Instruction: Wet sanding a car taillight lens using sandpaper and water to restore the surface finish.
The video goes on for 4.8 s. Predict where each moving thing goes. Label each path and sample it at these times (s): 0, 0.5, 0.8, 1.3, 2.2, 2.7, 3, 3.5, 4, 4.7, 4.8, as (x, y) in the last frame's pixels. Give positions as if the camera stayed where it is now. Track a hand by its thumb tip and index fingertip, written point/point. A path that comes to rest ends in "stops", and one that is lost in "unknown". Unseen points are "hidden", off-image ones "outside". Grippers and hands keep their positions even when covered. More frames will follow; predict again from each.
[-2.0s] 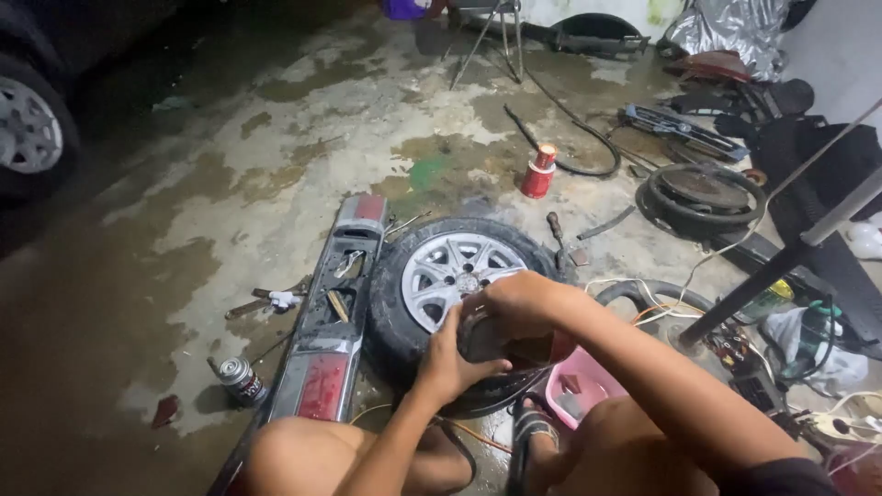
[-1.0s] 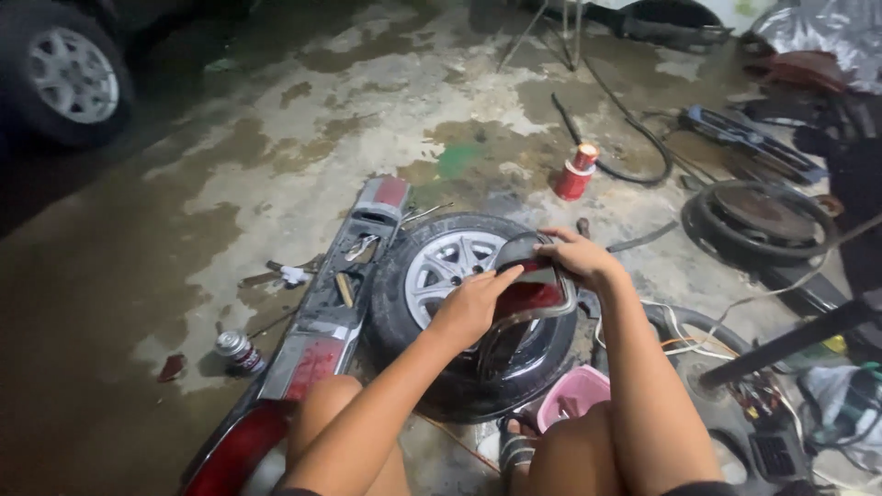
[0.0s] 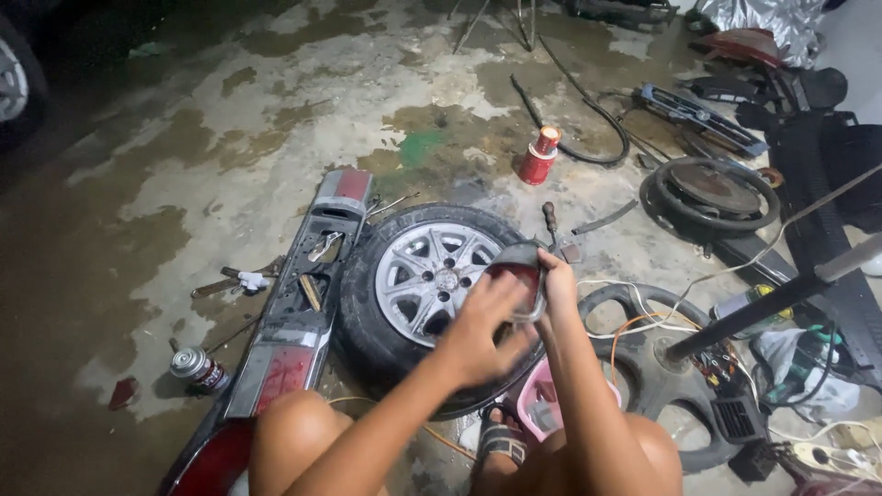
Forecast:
red taillight with grey rim: (515, 292) (512, 306) (517, 306) (516, 306) (517, 325) (518, 318) (524, 312) (522, 302) (519, 289) (530, 289) (527, 295)
grey sandpaper piece: (512, 300) (526, 313) hidden hidden hidden (532, 321) (532, 313) (533, 299) (522, 287) (522, 275) (521, 274)
left hand: (533, 336)/(523, 290) (538, 343)/(530, 299) (533, 344)/(519, 297) (523, 339)/(525, 302) (534, 367)/(526, 318) (534, 357)/(536, 308) (533, 351)/(531, 299) (538, 329)/(541, 291) (538, 322)/(538, 289) (534, 306)/(534, 279) (533, 310)/(539, 280)
right hand: (544, 255)/(536, 256) (546, 262)/(537, 261) (547, 269)/(533, 270) (544, 275)/(535, 267) (535, 274)/(543, 260) (541, 261)/(545, 245) (545, 255)/(549, 239) (553, 253)/(547, 238) stops

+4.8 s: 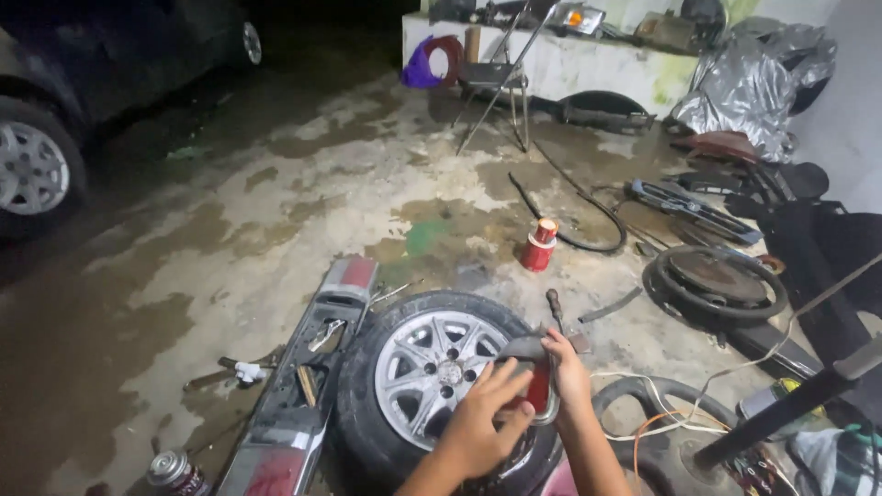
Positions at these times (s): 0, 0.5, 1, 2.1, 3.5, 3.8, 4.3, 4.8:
grey sandpaper piece: (515, 375) hidden hidden hidden hidden hidden hidden (524, 395)
left hand: (529, 417)/(534, 380) (521, 442)/(517, 392) (535, 427)/(525, 381) (529, 441)/(529, 393) (529, 440)/(527, 390) (538, 451)/(531, 388) (555, 461)/(538, 384) (555, 448)/(539, 386)

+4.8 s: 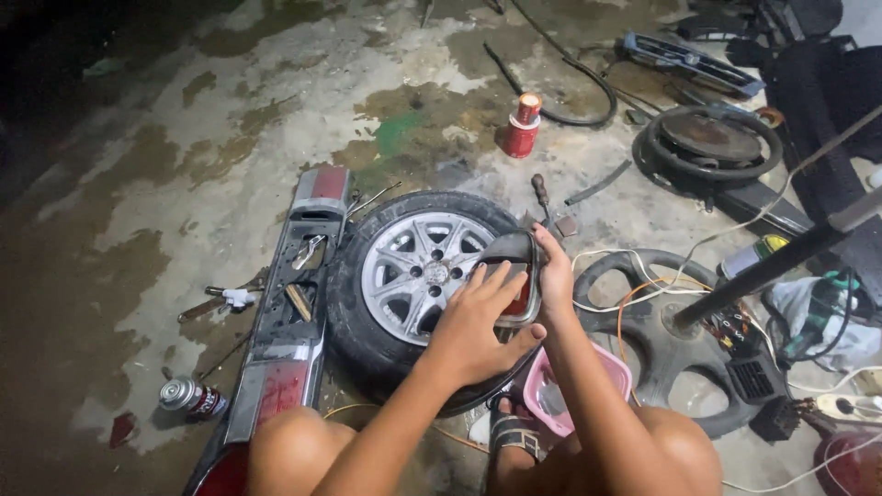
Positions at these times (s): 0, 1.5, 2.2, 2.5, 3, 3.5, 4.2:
grey sandpaper piece: (507, 277) hidden (498, 267) (498, 267) (486, 267) (489, 272) (495, 277)
left hand: (537, 320)/(522, 267) (528, 317)/(520, 268) (519, 315)/(512, 268) (521, 329)/(516, 278) (512, 321)/(502, 276) (510, 321)/(501, 280) (515, 330)/(499, 279)

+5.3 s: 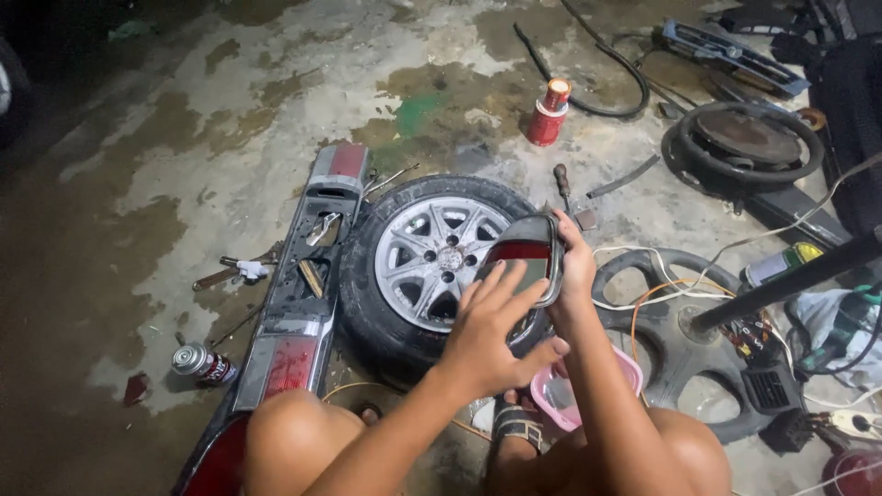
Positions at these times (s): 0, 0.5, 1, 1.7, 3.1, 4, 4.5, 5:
red taillight with grey rim: (521, 271) (524, 275) (526, 275) (522, 273) (524, 268) (528, 278) (534, 297) (535, 320)
grey sandpaper piece: (525, 276) (509, 266) (510, 266) (520, 278) (501, 265) (519, 271) (511, 296) (515, 300)
left hand: (557, 340)/(538, 275) (540, 317)/(515, 258) (537, 329)/(525, 271) (550, 332)/(522, 277) (533, 323)/(514, 267) (518, 310)/(521, 275) (519, 350)/(524, 302) (529, 376)/(526, 294)
right hand: (566, 223)/(563, 206) (565, 222)/(562, 203) (567, 226)/(563, 208) (567, 224)/(564, 208) (563, 216)/(563, 198) (573, 245)/(578, 229) (586, 234)/(568, 230) (578, 299)/(598, 270)

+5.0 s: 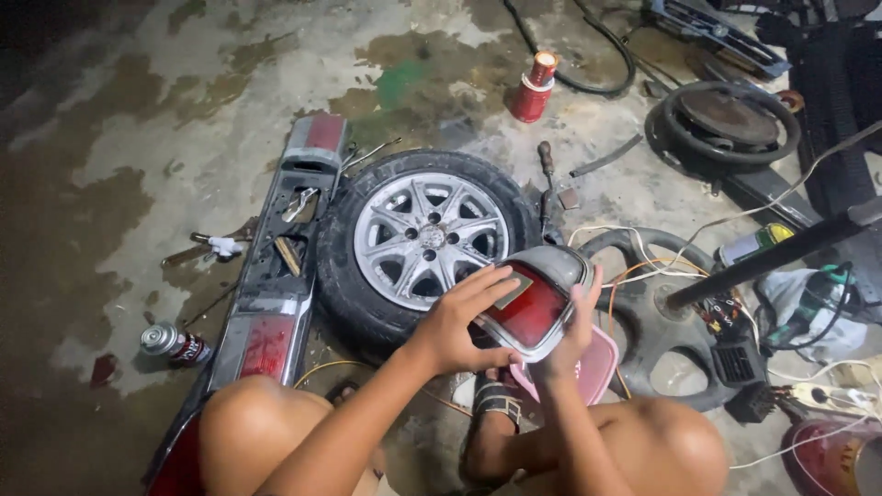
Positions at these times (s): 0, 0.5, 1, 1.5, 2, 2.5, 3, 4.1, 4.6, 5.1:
grey sandpaper piece: (511, 288) (530, 330) (527, 319) (523, 308) (520, 298) (524, 298) hidden hidden hidden (526, 289)
left hand: (524, 365)/(523, 282) (518, 376)/(531, 314) (528, 370)/(546, 316) (535, 376)/(554, 322) (524, 340)/(543, 301) (521, 354)/(541, 310) (530, 356)/(550, 309) (541, 363)/(566, 318) (540, 369)/(553, 308) (533, 343)/(546, 289)
right hand: (574, 287)/(595, 257) (571, 324)/(539, 306) (594, 350)/(563, 287) (614, 363)/(598, 276) (606, 366)/(592, 279) (604, 355)/(579, 282) (609, 349)/(556, 276) (601, 342)/(549, 281) (593, 338)/(554, 280) (598, 336)/(575, 270)

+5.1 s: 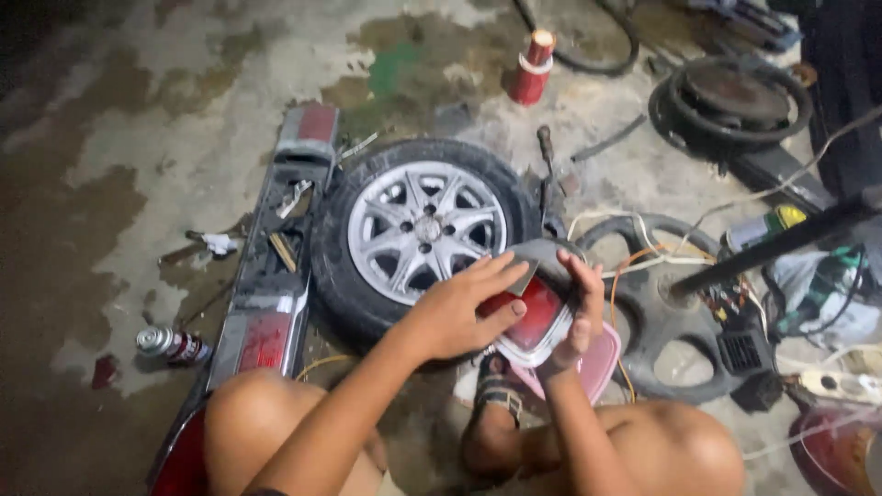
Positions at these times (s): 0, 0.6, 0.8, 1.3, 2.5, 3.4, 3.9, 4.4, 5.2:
red taillight with grey rim: (529, 306) (530, 311) (522, 307) (528, 312) (520, 302) (519, 298) (515, 292) (513, 294) (515, 307)
grey sandpaper piece: (517, 280) (516, 284) (528, 315) hidden (521, 316) (495, 289) (496, 296) (500, 296) (500, 305)
left hand: (526, 334)/(537, 279) (524, 342)/(539, 293) (536, 368)/(550, 300) (529, 352)/(531, 288) (528, 382)/(536, 298) (528, 383)/(520, 292) (531, 395)/(515, 325) (526, 390)/(516, 323) (505, 383)/(503, 326)
right hand: (592, 325)/(567, 257) (596, 337)/(569, 258) (596, 334)/(560, 256) (582, 328)/(544, 265) (580, 309)/(540, 269) (571, 303)/(543, 271) (570, 304)/(540, 270) (581, 300)/(544, 262) (579, 309)/(546, 285)

